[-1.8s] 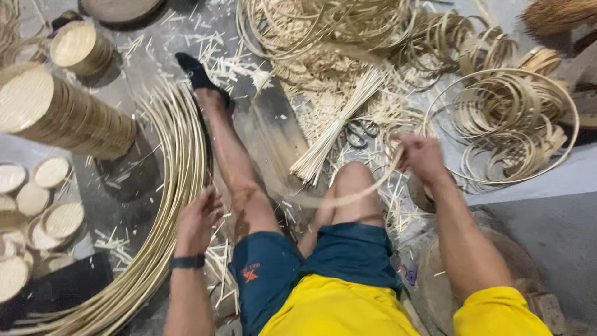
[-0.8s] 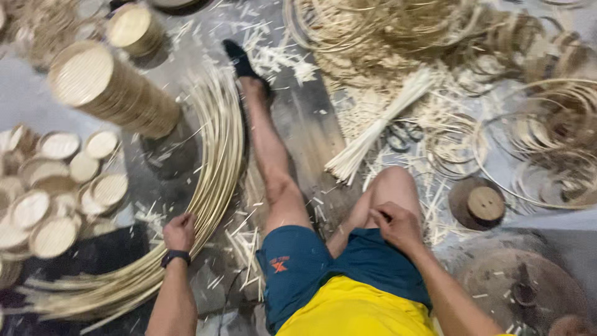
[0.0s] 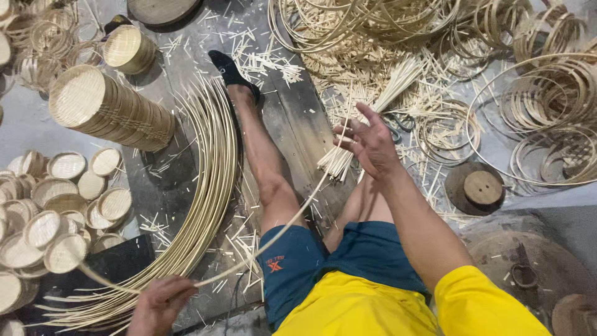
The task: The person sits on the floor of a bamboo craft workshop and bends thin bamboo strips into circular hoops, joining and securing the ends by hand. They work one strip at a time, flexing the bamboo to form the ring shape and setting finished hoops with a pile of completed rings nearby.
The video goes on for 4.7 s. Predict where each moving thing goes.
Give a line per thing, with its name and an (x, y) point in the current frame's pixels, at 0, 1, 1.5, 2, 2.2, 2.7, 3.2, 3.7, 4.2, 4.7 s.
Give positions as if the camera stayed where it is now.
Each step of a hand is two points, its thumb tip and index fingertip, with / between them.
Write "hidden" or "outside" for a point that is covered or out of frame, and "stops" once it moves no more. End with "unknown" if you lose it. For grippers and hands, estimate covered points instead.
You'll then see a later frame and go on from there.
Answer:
flat bamboo hoop strip: (257, 254) (326, 232) (303, 208) (313, 204) (315, 203) (318, 208) (325, 209) (329, 208) (333, 211) (324, 189)
left hand: (194, 293)/(196, 284) (72, 230)/(90, 222) (259, 168)/(267, 176) (311, 172)/(315, 182) (317, 175)/(320, 184) (328, 191)/(324, 202) (323, 201)/(335, 208) (325, 209)/(341, 208) (330, 215)/(328, 223) (264, 214)/(276, 217)
right hand: (357, 122)/(358, 107) (476, 121)/(471, 112) (369, 171)/(346, 158) (351, 178)/(317, 180) (354, 179)/(323, 180) (355, 193)/(330, 189) (359, 195)/(333, 192) (360, 205)/(334, 198) (363, 204)/(339, 200) (375, 133)/(375, 126)

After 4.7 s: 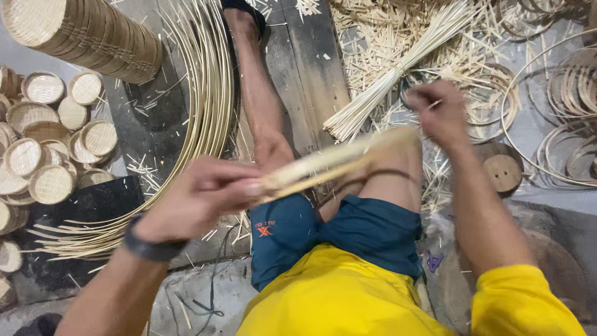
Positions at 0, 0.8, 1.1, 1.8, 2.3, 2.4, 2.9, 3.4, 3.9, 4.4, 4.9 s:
flat bamboo hoop strip: (331, 168) (224, 179) (218, 182) (351, 181) (354, 181) (354, 181) (357, 180) (346, 178) (348, 169) (344, 166) (335, 158)
thin bamboo binding strip: hidden hidden hidden (348, 210) (337, 201) (336, 201) (322, 171) (314, 127) (421, 59) (301, 131) (304, 196)
left hand: (255, 191)/(270, 193) (144, 233)/(166, 225) (129, 237)/(156, 231) (323, 193)/(332, 194) (325, 192)/(330, 191) (325, 193)/(329, 194) (328, 196)/(332, 200) (326, 180)/(333, 182) (327, 168)/(329, 175) (318, 169)/(327, 165) (300, 150)/(305, 160)
right hand: (406, 95)/(407, 86) (326, 116)/(325, 116) (316, 161)/(306, 153) (345, 207)/(345, 207) (341, 207)/(343, 215) (340, 210)/(340, 216) (325, 154)/(326, 155) (311, 143)/(314, 147) (366, 176)/(368, 171) (305, 154)/(304, 153) (305, 248)/(307, 251)

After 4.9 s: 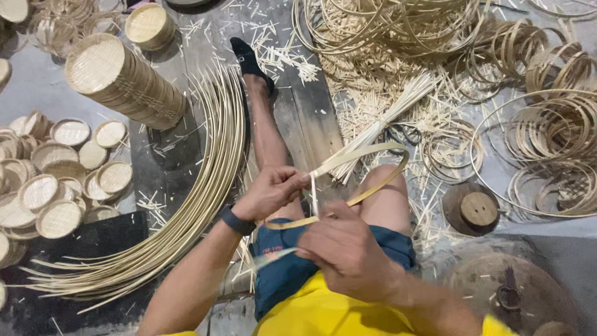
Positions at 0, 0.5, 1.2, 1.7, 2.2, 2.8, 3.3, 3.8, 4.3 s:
flat bamboo hoop strip: (336, 185) (358, 198) (327, 148) (329, 153) (303, 155) (298, 151) (321, 248) (324, 258) (201, 215)
thin bamboo binding strip: (314, 203) (301, 123) (318, 179) (291, 175) (278, 171) (231, 147) (254, 175) (244, 163) (338, 226)
left hand: (306, 177)/(310, 187) (331, 218)/(335, 221) (299, 175)/(307, 174) (311, 194)/(319, 184) (281, 184)/(277, 169) (229, 193)/(219, 181) (250, 192)/(256, 181) (269, 185)/(268, 181) (286, 169)/(291, 168)
right hand: (316, 248)/(318, 249) (306, 153)/(308, 166) (339, 183)/(331, 194) (318, 189)/(310, 183) (305, 171)/(300, 176) (224, 179)/(220, 182) (258, 168)/(256, 168) (258, 162)/(258, 157) (303, 185)/(296, 181)

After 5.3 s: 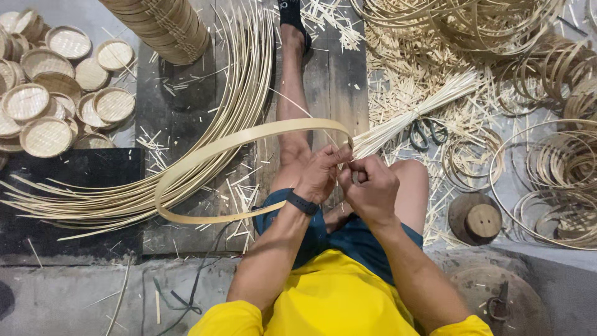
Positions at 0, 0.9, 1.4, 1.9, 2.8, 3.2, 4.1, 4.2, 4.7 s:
flat bamboo hoop strip: (254, 171) (272, 131) (276, 115) (424, 140) (365, 183) (397, 204) (351, 143) (348, 137) (350, 171)
thin bamboo binding strip: (306, 114) (356, 139) (366, 138) hidden hidden hidden hidden hidden hidden
left hand: (346, 148)/(346, 151) (347, 155)/(344, 173) (347, 152)/(353, 171) (325, 141)/(325, 149) (297, 150)/(302, 158) (323, 138)/(341, 160) (262, 123)/(268, 140) (253, 114)/(263, 134) (265, 121)/(262, 148)
right hand: (345, 167)/(354, 168) (352, 128)/(354, 136) (374, 127)/(373, 135) (346, 115)/(336, 120) (336, 163)/(341, 164) (329, 167)/(350, 140) (455, 106)/(432, 116) (449, 124)/(418, 131) (430, 110)/(419, 131)

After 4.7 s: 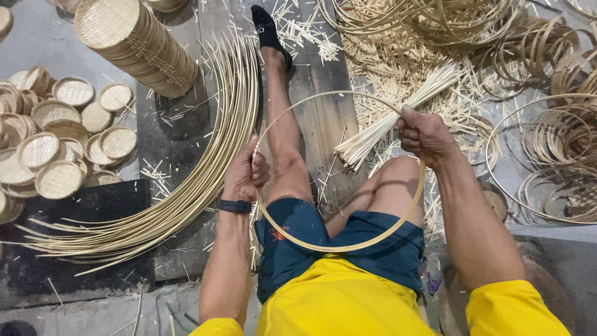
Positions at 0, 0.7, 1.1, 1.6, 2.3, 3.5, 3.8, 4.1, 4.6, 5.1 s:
flat bamboo hoop strip: (339, 171) (327, 116) (322, 114) outside hidden hidden hidden hidden hidden hidden
flat bamboo hoop strip: hidden hidden hidden hidden hidden (345, 230) (343, 223) (356, 212) (338, 192) (345, 195)
left hand: (252, 135)/(253, 161) (238, 143)/(253, 162) (228, 141)/(245, 164) (238, 175)/(247, 174) (221, 186)/(204, 173) (162, 166)/(118, 165) (110, 134)/(126, 124) (244, 134)/(251, 142) (347, 154)/(344, 171) (355, 176)/(351, 188)
right hand: (405, 103)/(398, 124) (423, 123)/(402, 135) (415, 127)/(392, 134) outside/(563, 93) (375, 211)/(377, 210) (558, 125)/(543, 132) (542, 116)/(539, 119) (469, 132)/(462, 121) (382, 183)/(348, 169) (381, 181)/(375, 165)

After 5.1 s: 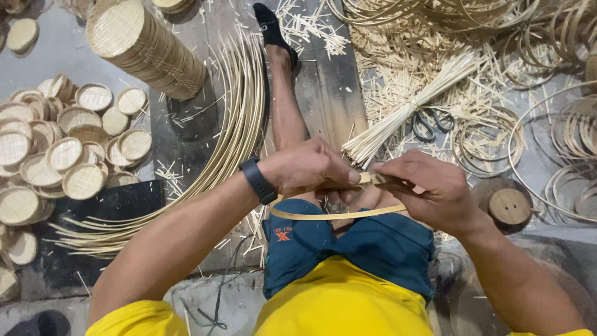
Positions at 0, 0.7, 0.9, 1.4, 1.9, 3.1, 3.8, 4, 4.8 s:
flat bamboo hoop strip: (345, 198) (355, 208) (359, 210) (357, 205) (357, 191) (325, 168) (371, 187) (371, 190) (374, 184)
thin bamboo binding strip: hidden hidden hidden hidden hidden hidden (369, 226) (369, 226) (327, 131)
left hand: (356, 177)/(352, 191) (356, 191)/(356, 206) (358, 194)/(359, 210) (357, 193)/(358, 202) (311, 191)/(323, 199) (264, 195)/(281, 198) (342, 195)/(350, 200) (347, 196)/(353, 201) (356, 191)/(360, 199)
right hand: (383, 183)/(376, 166) (396, 206)/(373, 194) (394, 209)/(369, 195) (387, 193)/(416, 194) (423, 159)/(420, 154) (432, 166)/(434, 169) (383, 244)/(386, 253) (382, 244)/(385, 250) (379, 210)/(383, 189)

